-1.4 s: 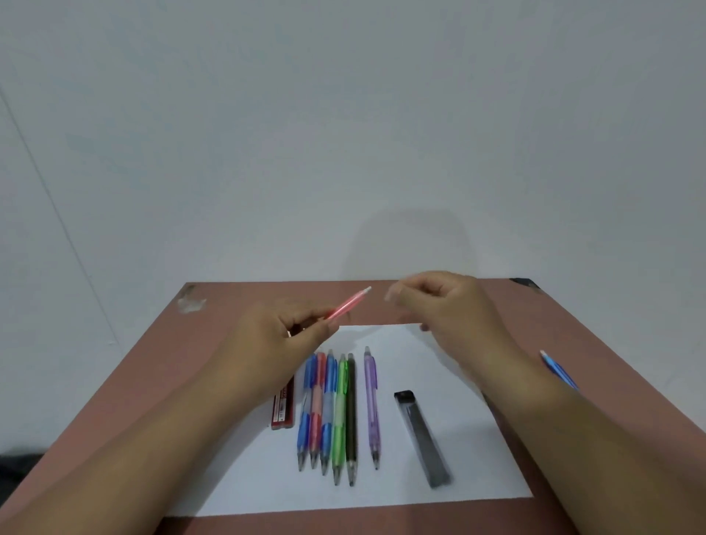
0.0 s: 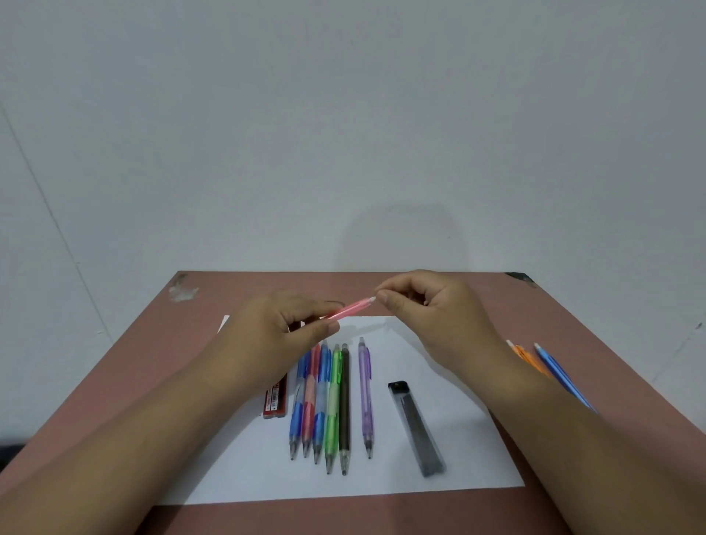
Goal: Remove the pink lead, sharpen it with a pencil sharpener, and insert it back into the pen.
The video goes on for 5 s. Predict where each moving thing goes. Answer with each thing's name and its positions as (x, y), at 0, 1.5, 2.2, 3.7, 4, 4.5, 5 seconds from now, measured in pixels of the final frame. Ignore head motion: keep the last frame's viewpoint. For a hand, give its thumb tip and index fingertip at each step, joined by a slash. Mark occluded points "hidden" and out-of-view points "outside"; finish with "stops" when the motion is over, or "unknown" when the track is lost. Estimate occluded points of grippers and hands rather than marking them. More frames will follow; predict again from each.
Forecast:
pink mechanical pencil: (340, 313) (349, 304) (351, 319) (382, 317) stops
clear lead case with black lid: (416, 428) (416, 428) (416, 428) (356, 321) (354, 312) (362, 306) (357, 314)
small white eraser plug: (375, 298) (392, 338) stops
left hand: (336, 323)/(349, 307) (314, 304)/(321, 301) (316, 310)/(319, 307) (355, 301)/(362, 317) (349, 300)/(359, 307) (338, 286)/(347, 262) (324, 283)/(343, 276)
right hand: (383, 295)/(376, 296) (396, 298)/(392, 301) (401, 312)/(403, 318) (359, 374)/(358, 275) (342, 350)/(356, 259) (360, 330)/(356, 297) (356, 336)/(344, 307)

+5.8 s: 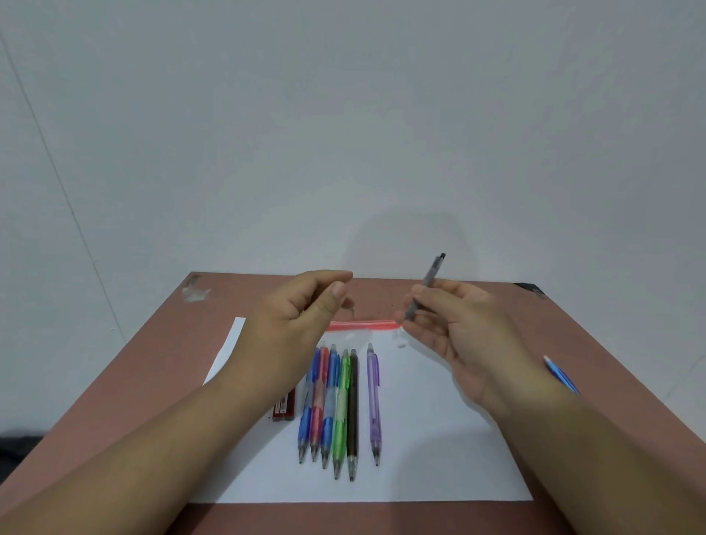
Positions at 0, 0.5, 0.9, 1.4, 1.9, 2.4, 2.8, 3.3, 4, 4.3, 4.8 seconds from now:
clear lead case with black lid: (426, 286) (411, 281) (404, 291) (395, 297) (397, 298) (395, 305) (404, 307) (414, 300) (421, 297) (423, 293) (385, 306)
thin pencil lead: hidden hidden hidden hidden hidden hidden hidden (366, 307) (366, 300) (334, 278) hidden
left hand: (337, 286)/(350, 273) (332, 274)/(384, 318) (339, 283)/(384, 315) (360, 325)/(387, 319) (361, 323)/(387, 321) (352, 310)/(378, 319) (344, 295)/(368, 311) (332, 287)/(348, 305) (344, 296)/(342, 306) (314, 273)/(317, 281) (354, 296)/(355, 306)
right hand: (416, 289)/(414, 285) (440, 283)/(407, 268) (427, 294)/(397, 281) (421, 294)/(390, 236) (419, 297)/(385, 276) (411, 305)/(384, 287) (405, 313)/(385, 293) (413, 309)/(399, 285) (416, 304)/(405, 284) (413, 301)/(410, 279) (374, 320)/(381, 287)

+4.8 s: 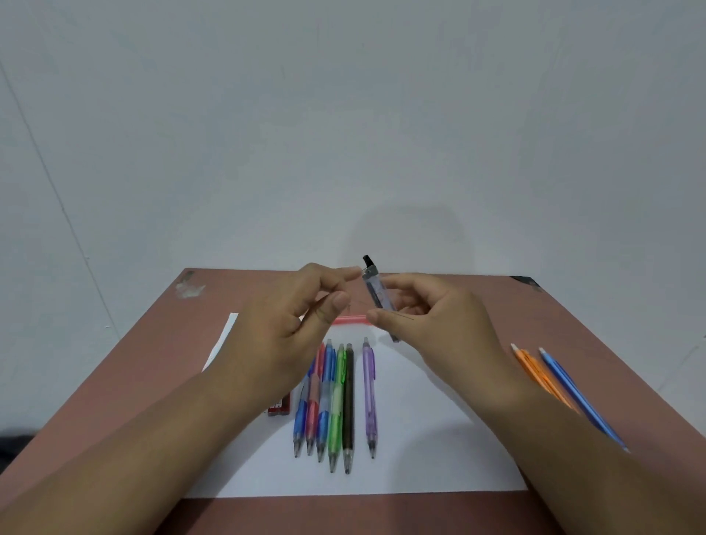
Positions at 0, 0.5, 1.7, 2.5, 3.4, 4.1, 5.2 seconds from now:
pink mechanical pencil: (352, 320) (352, 320) (352, 320) (352, 320) (367, 320) (337, 278) (344, 284)
clear lead case with black lid: (381, 299) (379, 305) (415, 395) stops
thin pencil lead: hidden hidden hidden (364, 294) (403, 277) (422, 260) (364, 279)
left hand: (348, 289)/(349, 299) (325, 273)/(331, 276) (317, 278)/(318, 285) (343, 299)/(344, 294) (364, 299)/(359, 296) (311, 281)/(330, 268) (345, 289)/(353, 267)
right hand: (369, 313)/(376, 280) (362, 319)/(381, 241) (391, 401)/(382, 349) (385, 297)/(369, 273) (406, 286)/(394, 283) (411, 274)/(405, 260) (396, 283)/(389, 272)

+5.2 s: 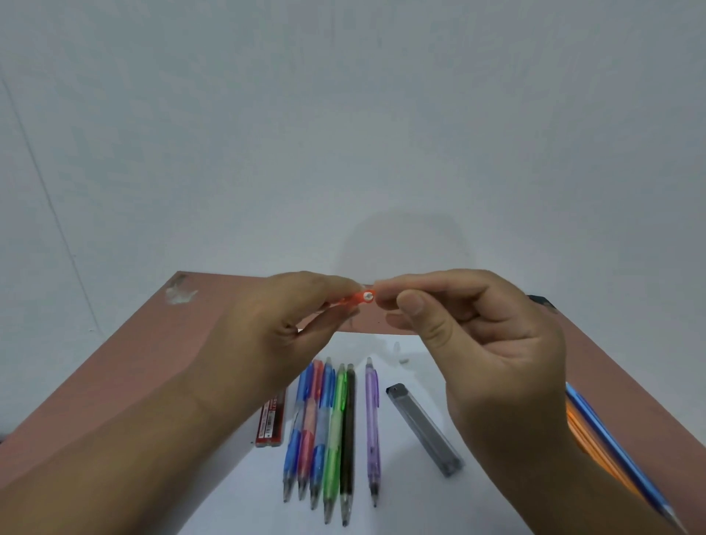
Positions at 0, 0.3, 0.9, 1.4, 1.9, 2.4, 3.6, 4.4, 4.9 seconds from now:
pink mechanical pencil: (351, 300) (350, 300) (349, 303) (348, 303) (347, 302) (352, 306) (334, 294) (337, 309) (346, 323)
small white eraser plug: (404, 360) (404, 360) (404, 360) (404, 360) (404, 360) (404, 360) (405, 358) (382, 310) (385, 307)
left hand: (351, 306)/(361, 280) (350, 306)/(361, 284) (344, 313)/(358, 289) (341, 315)/(350, 291) (343, 312)/(352, 289) (347, 316)/(357, 290) (334, 308)/(335, 294) (334, 317)/(342, 300) (331, 328)/(341, 315)
right hand: (413, 303)/(405, 289) (410, 305)/(404, 290) (398, 309)/(394, 289) (400, 309)/(394, 288) (403, 305)/(397, 289) (399, 303)/(398, 277) (412, 345)/(410, 360) (395, 319)/(383, 317) (382, 328)/(378, 315)

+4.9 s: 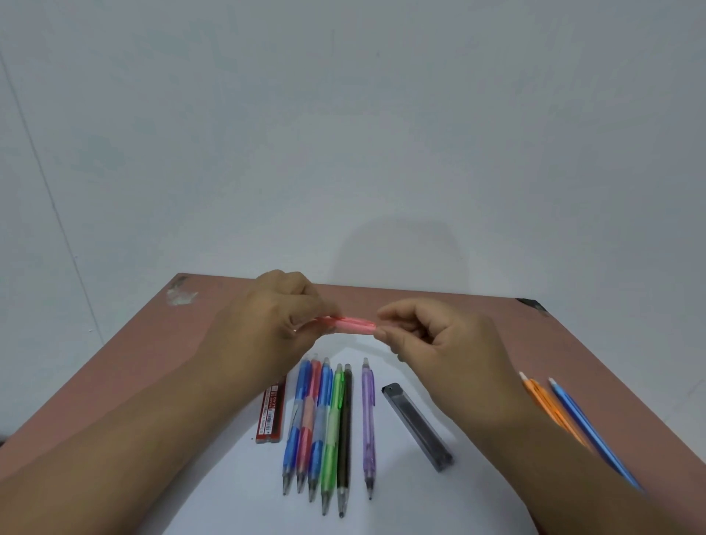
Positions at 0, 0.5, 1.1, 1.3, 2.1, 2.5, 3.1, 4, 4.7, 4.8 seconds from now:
pink mechanical pencil: (343, 324) (341, 317) (343, 299) (347, 305) (356, 310) (376, 311) (455, 317) (458, 324) stops
small clear pencil cap: hidden hidden (395, 298) (390, 292) (389, 300) (415, 287) (511, 275) (527, 286) (532, 285) (534, 290)
small white eraser plug: (381, 308) (384, 306) (369, 280) (379, 289) hidden hidden hidden hidden hidden hidden
left hand: (329, 329)/(339, 316) (340, 329)/(343, 309) (315, 308)/(342, 296) (312, 314)/(347, 305) (316, 322)/(350, 309) (357, 320)/(392, 293) (368, 307)/(403, 340) (370, 323)/(383, 352) (371, 314)/(410, 350) (369, 313)/(409, 347)
right hand: (378, 329)/(374, 316) (395, 335)/(386, 312) (403, 299)/(401, 294) (407, 298)/(399, 287) (398, 303)/(394, 295) (397, 300)/(388, 286) (505, 265)/(487, 278) (513, 276)/(512, 289) (517, 278)/(515, 294) (520, 283)/(519, 297)

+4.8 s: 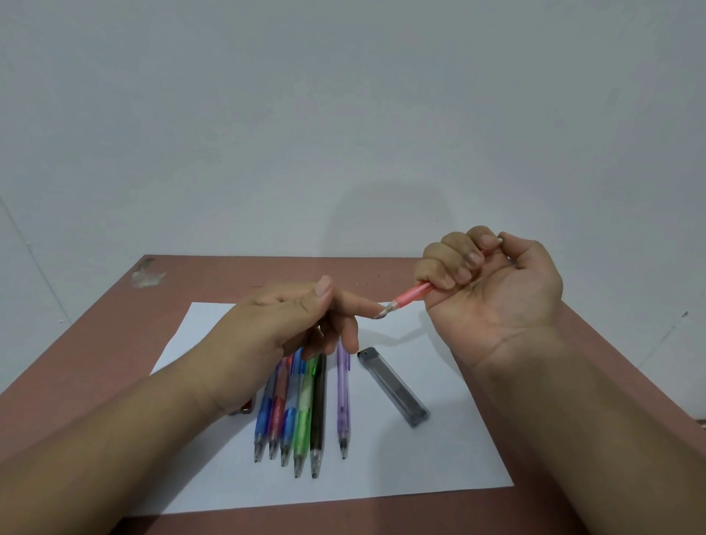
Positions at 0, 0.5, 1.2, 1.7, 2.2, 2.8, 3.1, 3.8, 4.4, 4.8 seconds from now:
left hand: (330, 274)/(377, 307) (328, 277)/(377, 311) (328, 273)/(370, 314) (341, 287)/(386, 314) (358, 332)/(385, 318) (370, 335)/(388, 316) (363, 332)/(388, 316) (368, 331)/(388, 317) (372, 330)/(383, 318) (371, 329)/(379, 320)

